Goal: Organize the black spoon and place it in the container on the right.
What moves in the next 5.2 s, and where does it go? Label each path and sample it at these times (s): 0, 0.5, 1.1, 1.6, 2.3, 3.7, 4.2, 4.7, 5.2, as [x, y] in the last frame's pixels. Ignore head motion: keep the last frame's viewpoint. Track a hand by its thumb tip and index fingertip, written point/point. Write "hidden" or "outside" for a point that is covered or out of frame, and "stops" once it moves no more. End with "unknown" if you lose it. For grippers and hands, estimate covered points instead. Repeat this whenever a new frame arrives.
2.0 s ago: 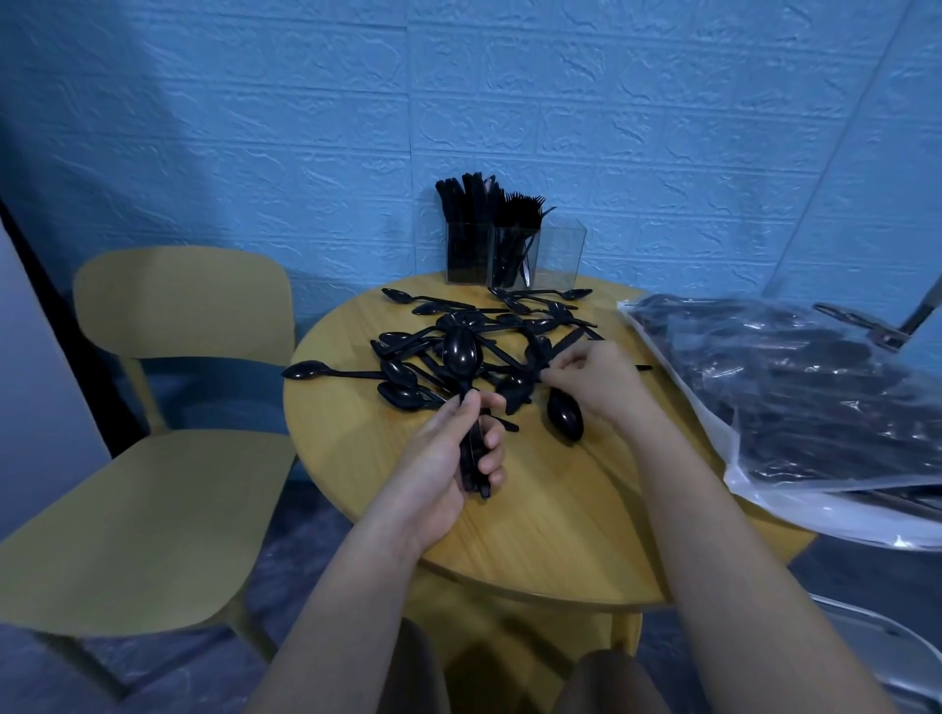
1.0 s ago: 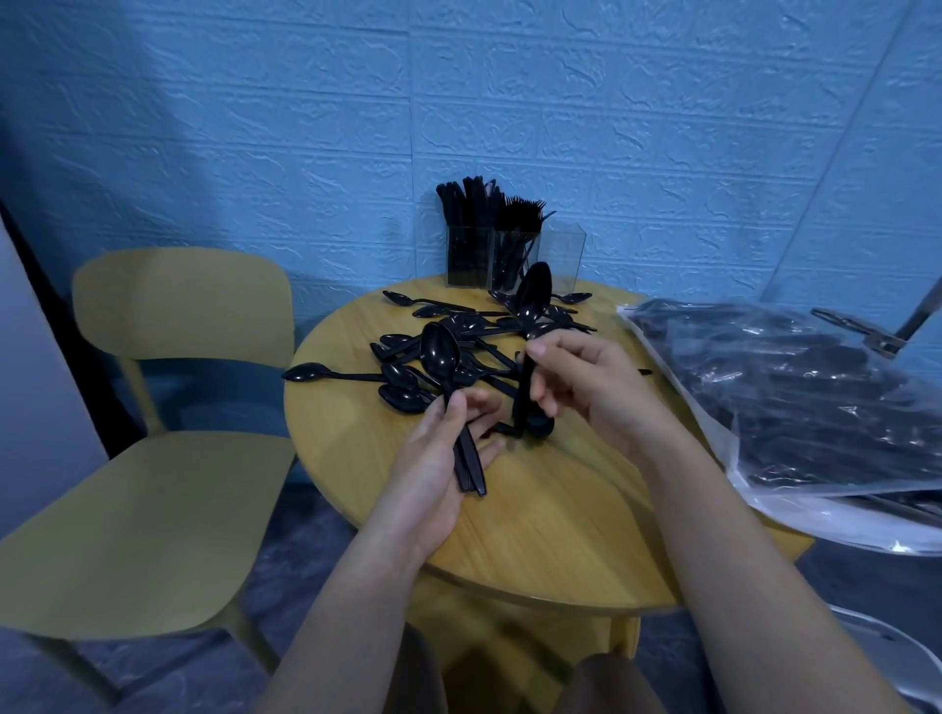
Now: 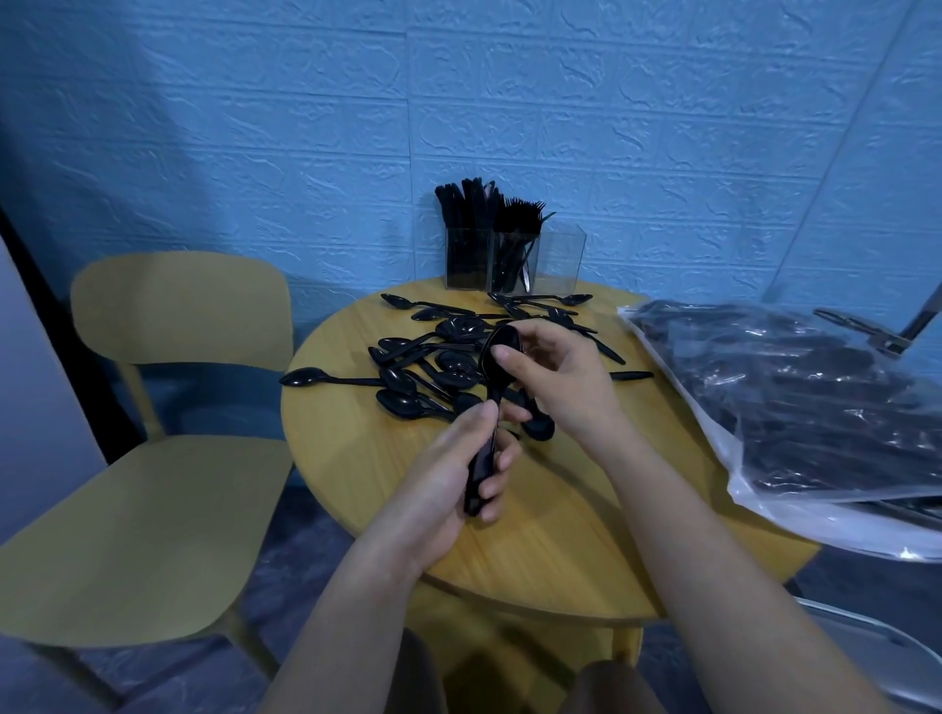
bunch of black spoons: [490, 415] [456, 412] [463, 424] [495, 415] [478, 413] [378, 410] [393, 407] [439, 365] [562, 260]
black plastic spoon: [531, 408] [532, 404] [525, 358] [510, 417] hidden hidden hidden hidden hidden
black plastic spoon: [618, 375] [618, 375] hidden hidden [592, 366] hidden hidden hidden hidden
black plastic spoon: [433, 411] [433, 411] [433, 411] [433, 411] [433, 411] [424, 410] [432, 339] [443, 329] hidden
left hand: [499, 402]/[531, 418] [464, 396]/[499, 404] [476, 402]/[506, 409] [505, 409]/[535, 430] [493, 409]/[514, 424] [388, 385]/[421, 393] [410, 384]/[433, 381] [457, 350]/[477, 350] [578, 256]/[601, 275]
right hand: [491, 346]/[493, 339] [508, 427]/[533, 392] [554, 344]/[554, 328] [511, 364]/[514, 343] [623, 367]/[619, 360] [439, 430]/[447, 412] [440, 360]/[447, 359] [446, 325]/[460, 346] [541, 239]/[565, 247]

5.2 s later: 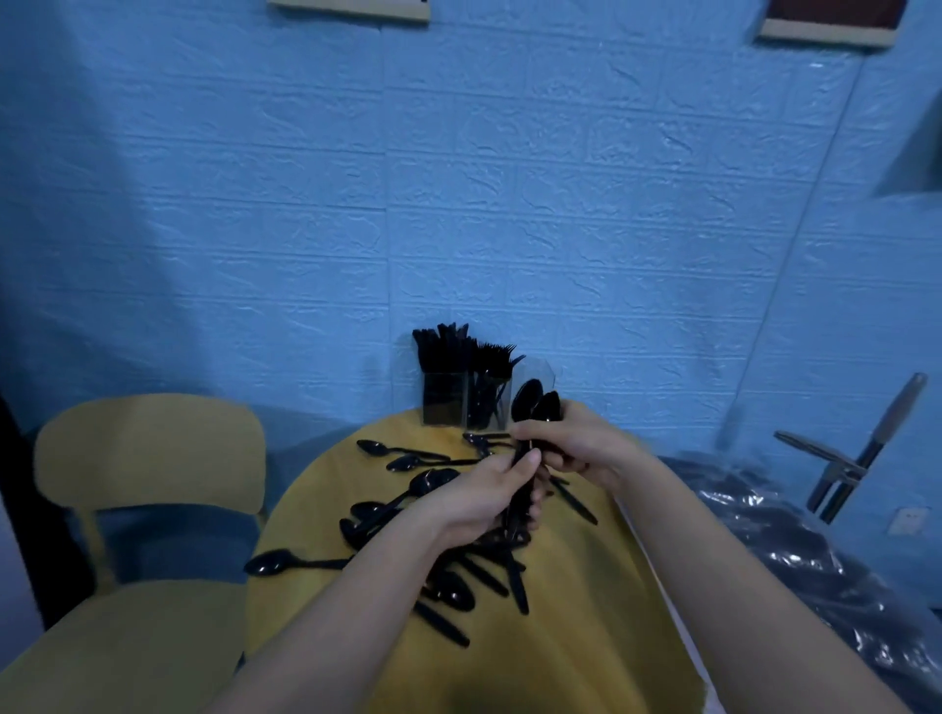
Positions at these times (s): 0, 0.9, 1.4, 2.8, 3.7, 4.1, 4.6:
bunch of black spoons: [527, 456] [536, 363] [528, 387] stops
black plastic spoon: [302, 562] [302, 562] [302, 562] [329, 564] [357, 578] [356, 596] [368, 595]
black plastic spoon: hidden hidden hidden [398, 571] [432, 574] [385, 589] [378, 592]
left hand: [542, 450]/[564, 471] [510, 390]/[525, 371] [494, 399]/[508, 388] [308, 565]/[295, 545] [344, 535]/[359, 531] [362, 547]/[377, 534] [389, 564]/[393, 523]
right hand: [508, 429]/[530, 442] [530, 358]/[540, 349] [521, 376]/[531, 357] [396, 576]/[398, 550] [419, 529]/[415, 535] [385, 541]/[388, 547] [378, 529]/[390, 529]

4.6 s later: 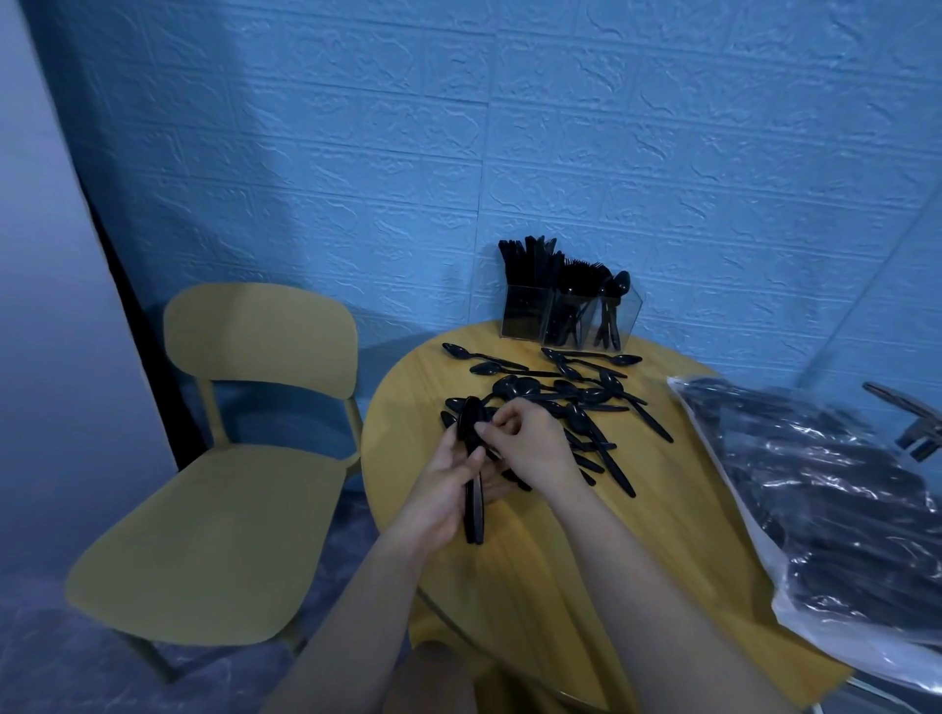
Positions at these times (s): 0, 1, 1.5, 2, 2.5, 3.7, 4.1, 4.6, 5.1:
bunch of black spoons: hidden [427, 428] [446, 431] [469, 429] [460, 431] [480, 429] [471, 426] [470, 426] [478, 432]
black plastic spoon: hidden [488, 440] [469, 430] [478, 442] hidden hidden hidden hidden hidden
black plastic spoon: [602, 450] [602, 450] [602, 450] [602, 450] [603, 442] [490, 423] hidden hidden hidden
black plastic spoon: hidden hidden hidden hidden [553, 452] hidden [557, 454] [572, 418] [487, 424]
left hand: [489, 449]/[491, 417] [440, 434]/[447, 416] [460, 437]/[469, 419] [472, 437]/[489, 422] [466, 437]/[484, 433] [480, 435]/[500, 436] [479, 434]/[494, 432] [476, 433]/[494, 434] [486, 437]/[501, 438]
right hand: [477, 420]/[487, 421] [505, 451]/[508, 447] [471, 447]/[471, 414] [484, 452]/[482, 446] [608, 442]/[620, 433] [536, 435]/[538, 425] [580, 450]/[577, 431] [579, 433]/[573, 417] [485, 453]/[498, 441]

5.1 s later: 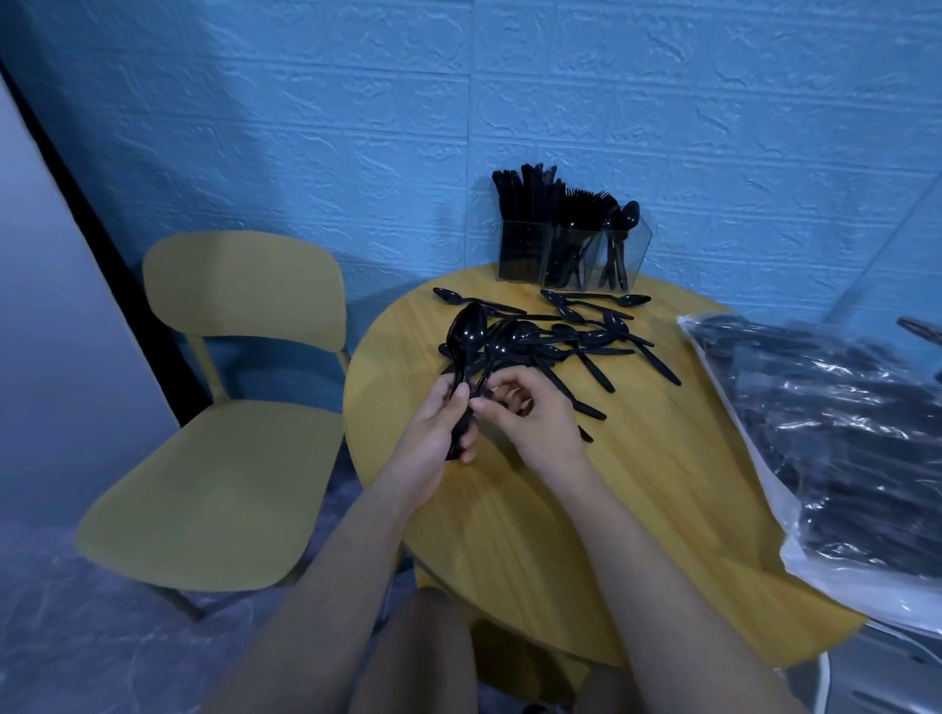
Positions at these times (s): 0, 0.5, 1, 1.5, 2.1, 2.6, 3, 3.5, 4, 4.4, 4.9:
bunch of black spoons: [462, 377] [455, 370] [449, 377] [495, 401] [454, 378] [454, 380] [472, 383] [465, 382] [462, 380] [497, 375] [540, 373]
black plastic spoon: [516, 410] [516, 410] [588, 358] [523, 414] hidden hidden hidden hidden hidden hidden hidden
black plastic spoon: hidden hidden [564, 396] [559, 388] [554, 380] [558, 371] [482, 373] hidden hidden hidden hidden
black plastic spoon: hidden hidden [541, 399] [541, 399] [541, 399] [541, 399] [541, 399] [540, 402] [547, 412] [561, 363] [555, 354]
left hand: [470, 382]/[488, 383] [477, 381]/[485, 375] [457, 378]/[471, 381] [502, 407]/[517, 407] [464, 378]/[483, 381] [467, 378]/[481, 388] [478, 382]/[498, 387] [478, 381]/[486, 394] [474, 383]/[481, 396] [511, 378]/[523, 380] [564, 374]/[566, 383]
right hand: [471, 400]/[484, 386] [520, 419]/[532, 391] [597, 357]/[601, 352] [550, 379]/[560, 361] [537, 396]/[552, 376] [565, 373]/[561, 370] [480, 389]/[482, 389] [541, 405]/[541, 384] [548, 420]/[551, 410] [556, 357]/[564, 358] [545, 355]/[556, 366]

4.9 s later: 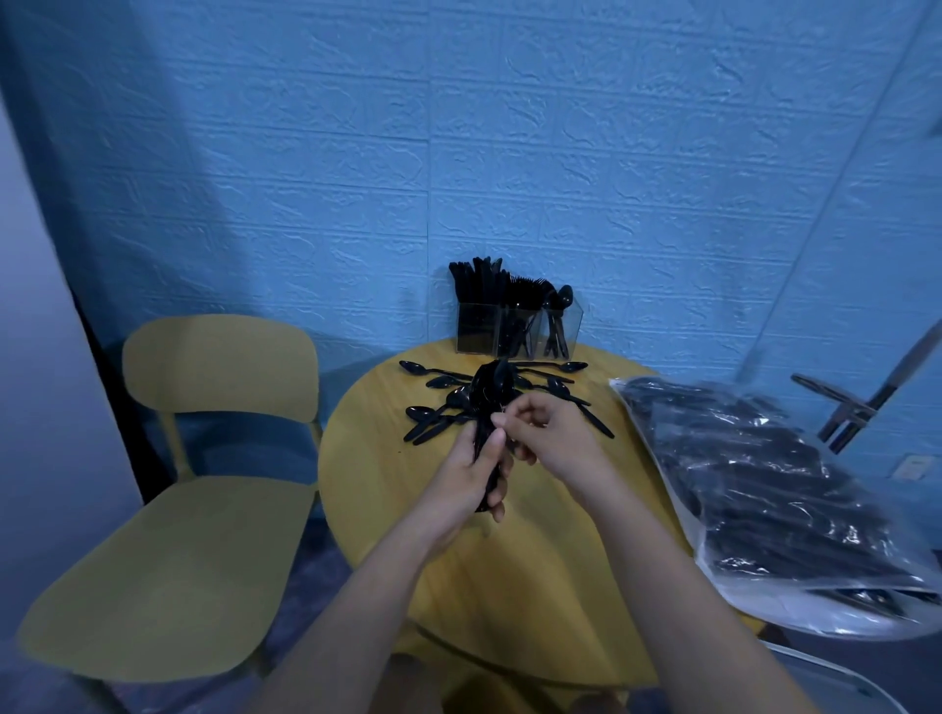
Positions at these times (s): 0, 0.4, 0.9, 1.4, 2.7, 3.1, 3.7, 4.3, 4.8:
bunch of black spoons: [489, 430] [534, 406] [582, 329] [598, 270] [563, 318] stops
black plastic spoon: [552, 365] [552, 365] [552, 365] [552, 365] [549, 362] [543, 346] [486, 382] [479, 376] [491, 374]
black plastic spoon: hidden hidden hidden hidden hidden hidden hidden [527, 352] [494, 379]
left hand: [507, 428]/[510, 437] [549, 415]/[549, 420] [594, 331]/[590, 350] [547, 331]/[559, 303] [520, 366]/[527, 363] [519, 351]/[516, 328] [491, 383]/[506, 371] [483, 373]/[497, 362] [493, 371]/[510, 365]
right hand: [491, 414]/[501, 423] [536, 367]/[545, 365] [584, 298]/[586, 305] [611, 247]/[615, 248] [588, 362]/[584, 365] [574, 325]/[571, 325] [568, 390]/[575, 386] [538, 372]/[535, 367] [501, 398]/[496, 397]

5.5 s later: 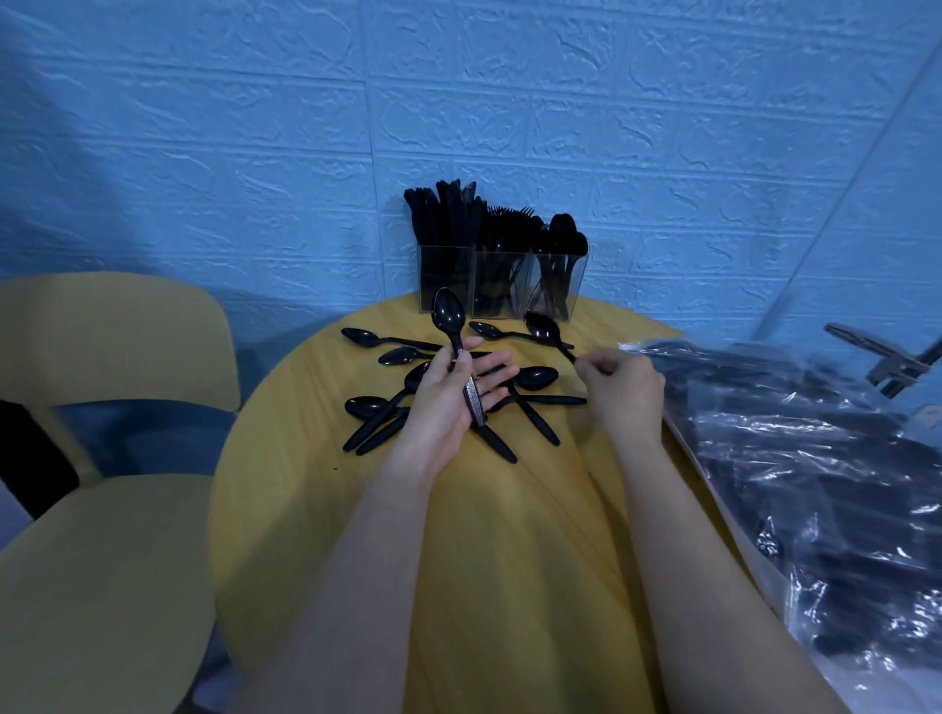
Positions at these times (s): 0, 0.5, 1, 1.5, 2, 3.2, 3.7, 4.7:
bunch of black spoons: hidden [445, 351] [441, 362] [437, 361] [430, 360] [371, 359] [385, 359] [297, 371]
black plastic spoon: [564, 349] [455, 347] hidden hidden hidden hidden hidden hidden
black plastic spoon: [512, 334] [512, 334] [512, 333] [515, 345] [450, 327] hidden hidden hidden
black plastic spoon: [390, 340] [390, 340] [390, 340] [390, 340] [390, 340] [420, 320] [395, 344] hidden
black plastic spoon: [478, 427] [478, 427] [478, 427] [478, 427] [478, 427] [478, 427] [478, 427] [455, 395]
left hand: [465, 350]/[486, 339] [449, 343]/[469, 329] [437, 349]/[458, 345] [430, 339]/[457, 348] [417, 341]/[448, 344] [372, 345]/[390, 337] [385, 338]/[411, 334] [306, 353]/[312, 352]
right hand: [587, 359]/[581, 355] [459, 361]/[457, 365] [527, 328]/[531, 321] [539, 351]/[535, 351] [461, 344]/[462, 349] [437, 319]/[441, 331] [408, 357]/[407, 371] [447, 402]/[452, 403]

